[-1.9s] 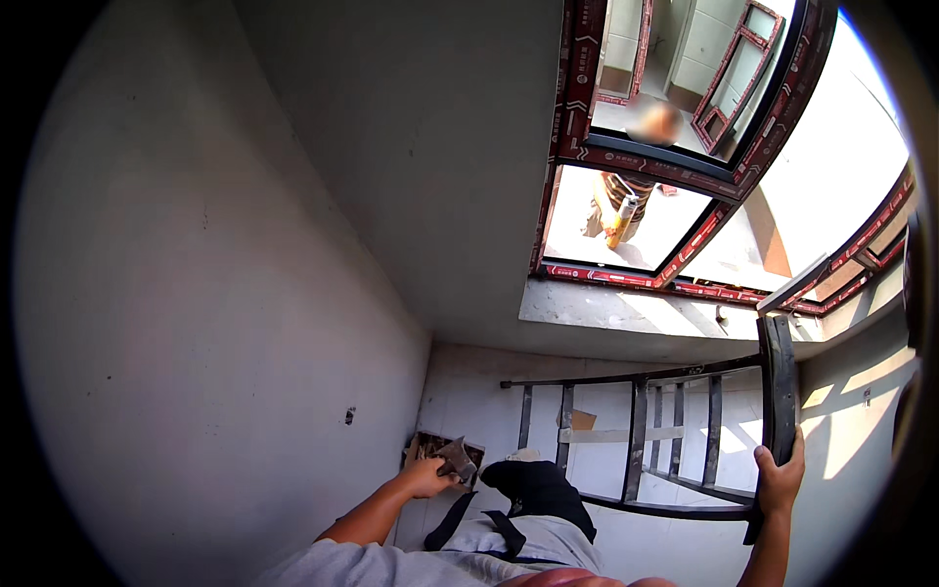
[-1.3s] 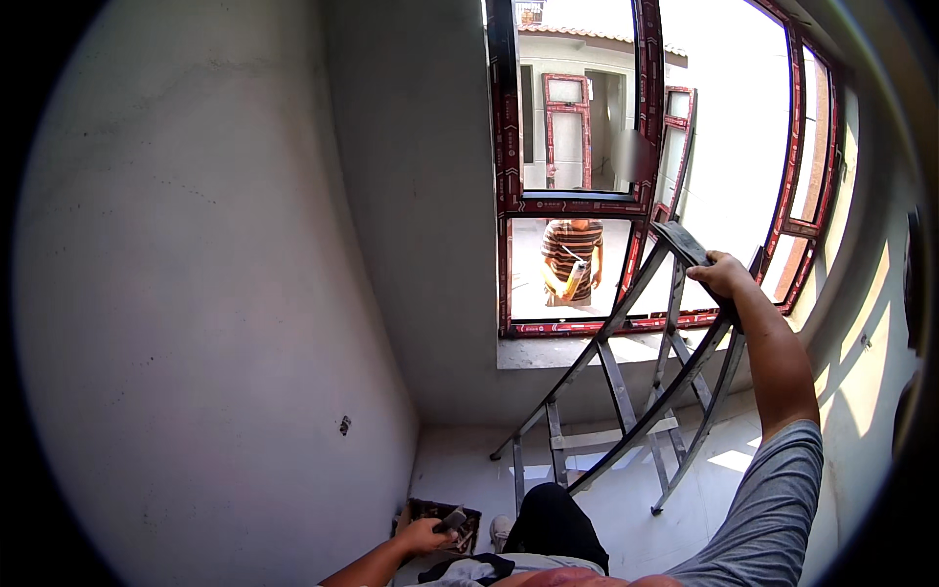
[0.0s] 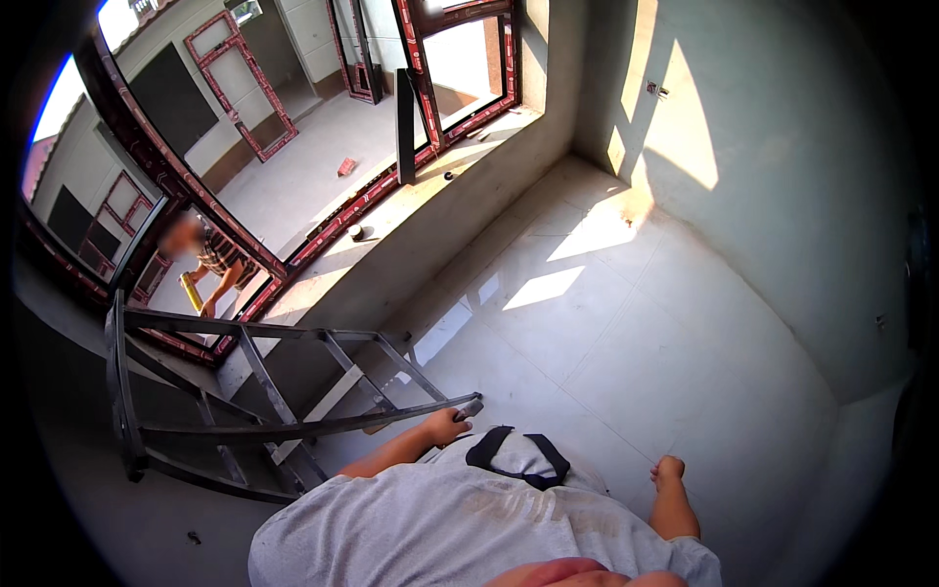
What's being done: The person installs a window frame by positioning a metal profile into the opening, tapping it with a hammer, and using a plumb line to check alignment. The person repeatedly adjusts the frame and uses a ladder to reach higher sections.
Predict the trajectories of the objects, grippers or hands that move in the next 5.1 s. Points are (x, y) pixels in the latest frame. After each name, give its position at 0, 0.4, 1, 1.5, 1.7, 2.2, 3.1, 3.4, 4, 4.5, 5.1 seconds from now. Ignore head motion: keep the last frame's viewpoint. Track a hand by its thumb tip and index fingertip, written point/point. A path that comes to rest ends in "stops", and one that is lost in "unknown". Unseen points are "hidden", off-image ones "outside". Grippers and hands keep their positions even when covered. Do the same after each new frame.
hammer with wooden handle: (464, 412) (517, 320) (531, 267) (542, 183) (562, 196) hidden hidden hidden hidden (543, 161) (503, 120)
left hand: (469, 426)/(458, 424) (518, 335)/(506, 338) (534, 269)/(529, 277) (551, 198)/(548, 206) (567, 205)/(566, 212) (600, 198)/(599, 213) (611, 225)/(609, 238) (617, 259)/(615, 272) (609, 245)/(610, 260) (558, 171)/(548, 176) (511, 128)/(505, 132)
right hand: (661, 458)/(658, 459) (645, 472)/(643, 473) (655, 236)/(653, 240) (661, 196)/(659, 199) (660, 184)/(658, 184) (653, 172)/(653, 172) (652, 160)/(652, 162) (647, 164)/(646, 164) (631, 158)/(630, 158) (568, 140)/(566, 146) (499, 140)/(504, 142)

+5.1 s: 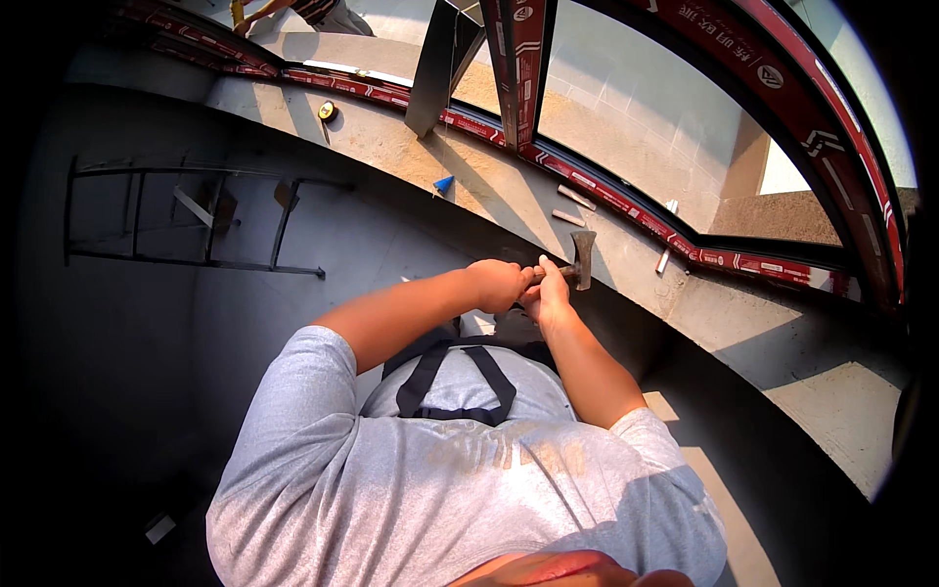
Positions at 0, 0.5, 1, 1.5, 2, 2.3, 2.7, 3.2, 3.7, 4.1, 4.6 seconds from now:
hammer with wooden handle: (565, 270) (584, 247) stops
dark metal profile with blue plumb bob: (440, 62) (440, 62) (473, 66) (435, 58) outside outside outside hidden hidden hidden hidden
left hand: (510, 300)/(519, 282) (435, 238)/(442, 224) (440, 94)/(445, 52) (409, 105)/(425, 68) (365, 94)/(374, 30) outside unknown
right hand: (542, 258)/(537, 269) (580, 239)/(580, 241) (520, 253)/(523, 253) (514, 271)/(521, 267) (436, 188)/(468, 142) (445, 152)/(455, 139) (455, 64)/(449, 71) outside/(442, 5) outside/(451, 4) (450, 38)/(465, 41) (462, 76)/(474, 88)

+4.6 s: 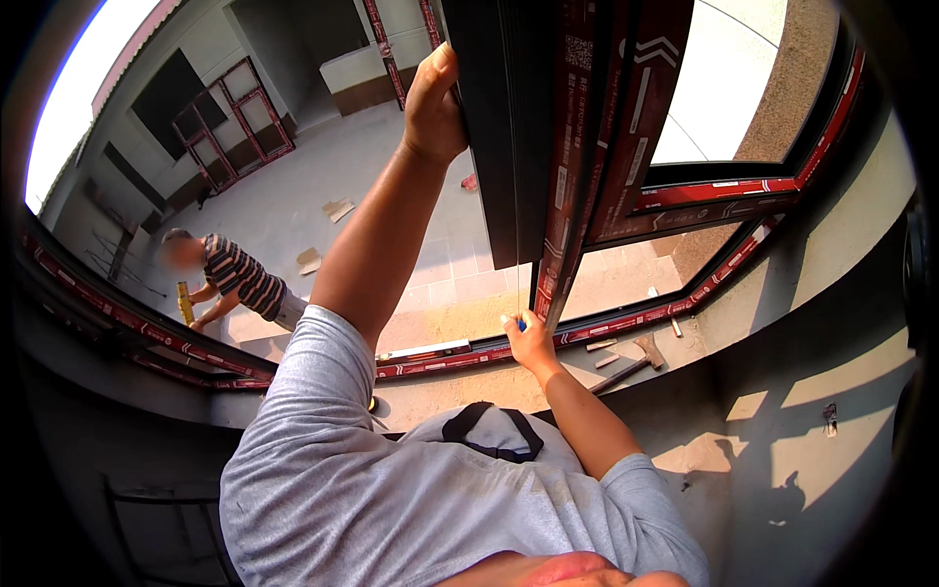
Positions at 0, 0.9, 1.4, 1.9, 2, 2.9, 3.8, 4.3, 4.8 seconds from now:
dark metal profile with blue plumb bob: (502, 88) (508, 135) (508, 132) (508, 137) stops
left hand: (431, 55)/(491, 40) (445, 48)/(502, 41) (428, 34)/(467, 33) (424, 24)/(492, 25) (424, 24)/(492, 25) (422, 23)/(483, 22) (423, 26)/(479, 30) (424, 24)/(495, 25) (431, 23)/(496, 19)
right hand: (506, 319)/(515, 322) (505, 311)/(521, 307) (505, 310)/(519, 307) (504, 309)/(518, 304) (504, 308)/(518, 304) (510, 316)/(527, 308) (548, 402)/(554, 408) (571, 446)/(575, 455) (572, 428)/(577, 437)

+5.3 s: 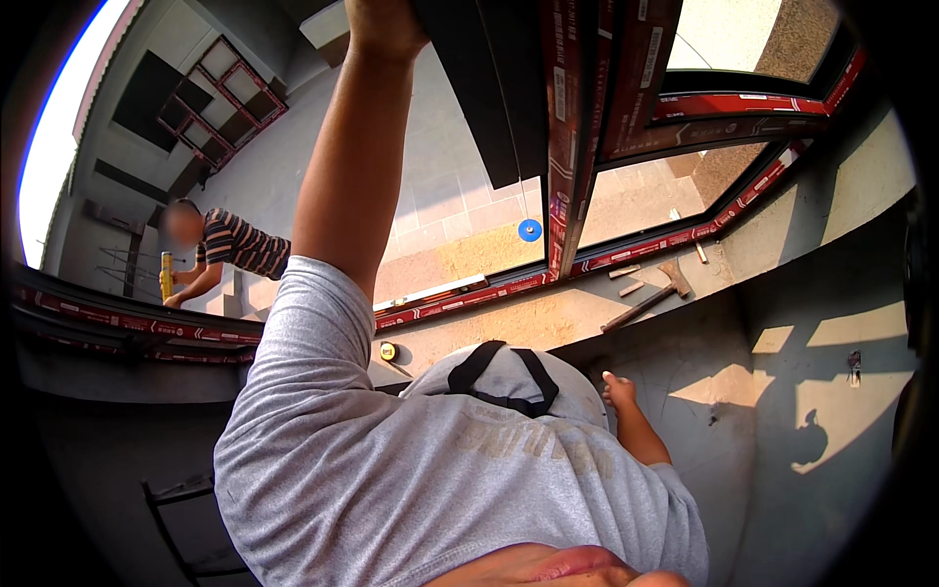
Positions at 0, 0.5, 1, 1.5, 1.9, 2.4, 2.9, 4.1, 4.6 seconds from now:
dark metal profile with blue plumb bob: (487, 51) (488, 54) (488, 56) (486, 52) (486, 57) (489, 54) (489, 52) (493, 75) (386, 272)
left hand: outside outside outside outside outside outside outside outside (431, 286)/(364, 238)
right hand: (604, 374)/(607, 383) (602, 373)/(605, 382) (601, 366)/(603, 375) (549, 225)/(531, 213) (571, 176)/(536, 173) (575, 177)/(543, 184) (600, 309)/(592, 312) (653, 378)/(657, 385) (677, 322)/(681, 328)

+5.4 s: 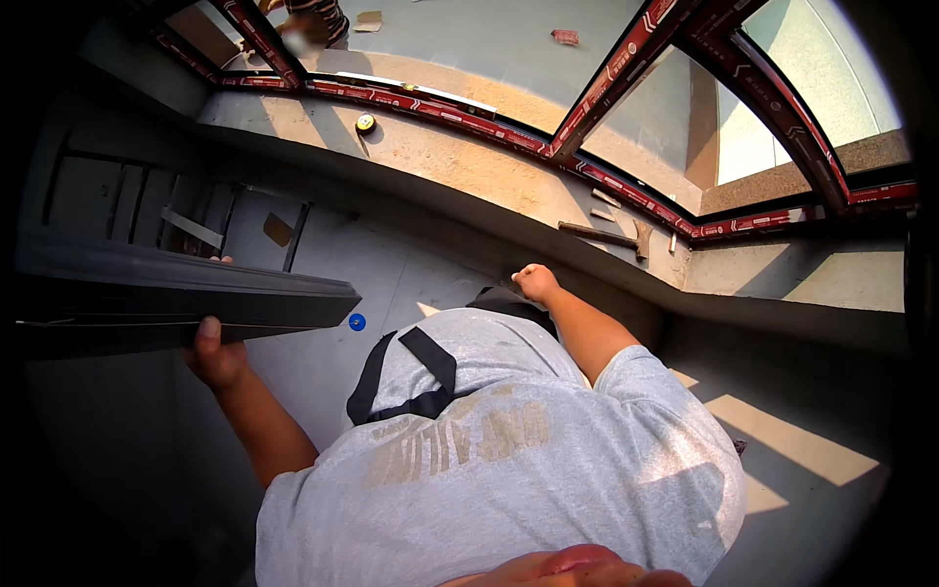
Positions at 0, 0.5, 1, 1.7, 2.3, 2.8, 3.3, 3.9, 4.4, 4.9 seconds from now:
dark metal profile with blue plumb bob: (198, 298) (223, 331) (297, 297) (389, 275) (454, 270) (433, 257) (357, 314) (215, 349) (176, 286) (163, 170)
pair of small wooden wedges: (605, 207) (605, 207) (605, 207) (605, 207) (603, 205) (591, 202) (581, 207) (537, 225) (477, 179) (413, 142)
left hand: (211, 322)/(192, 262) (232, 351)/(218, 297) (309, 323)/(305, 257) (455, 314)/(437, 241) (474, 301)/(432, 243) (461, 288)/(428, 242) (419, 330)/(388, 279) (284, 362)/(260, 317) (222, 290)/(205, 261) (200, 157)/(191, 155)
right hand: (512, 278)/(519, 284) (550, 307)/(553, 314) (580, 268)/(582, 275) (595, 236)/(598, 238) (595, 227)/(596, 220) (591, 208)/(595, 203) (576, 216)/(583, 211) (524, 232)/(533, 235) (478, 187)/(484, 181) (407, 150)/(413, 139)

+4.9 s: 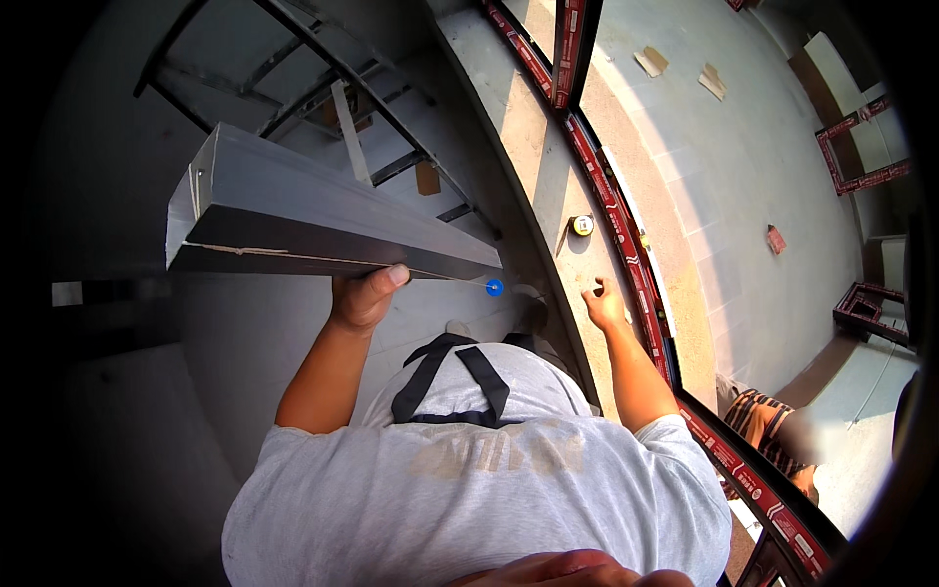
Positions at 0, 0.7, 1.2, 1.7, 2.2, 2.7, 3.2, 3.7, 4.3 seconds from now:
dark metal profile with blue plumb bob: (337, 227) (537, 65) (499, 63) (397, 96) (293, 188) (203, 300) (158, 321) (138, 292) (177, 144)
pair of small wooden wedges: (597, 288) (614, 313) (614, 313) (609, 307) (602, 310) (549, 307) (341, 293) (282, 167) hidden
left hand: (396, 267)/(387, 234) (533, 99)/(532, 78) (512, 78)/(508, 68) (391, 112)/(401, 79) (288, 219)/(301, 169) (221, 316)/(215, 278) (175, 330)/(170, 325) (151, 291)/(145, 286) (186, 148)/(185, 142)
right hand: (586, 293)/(600, 281) (590, 334)/(594, 337) (570, 346)/(570, 350) (604, 314)/(626, 305) (603, 314)/(616, 309) (547, 289)/(546, 295) (336, 279)/(335, 285) (282, 160)/(285, 165) (310, 123)/(325, 122)

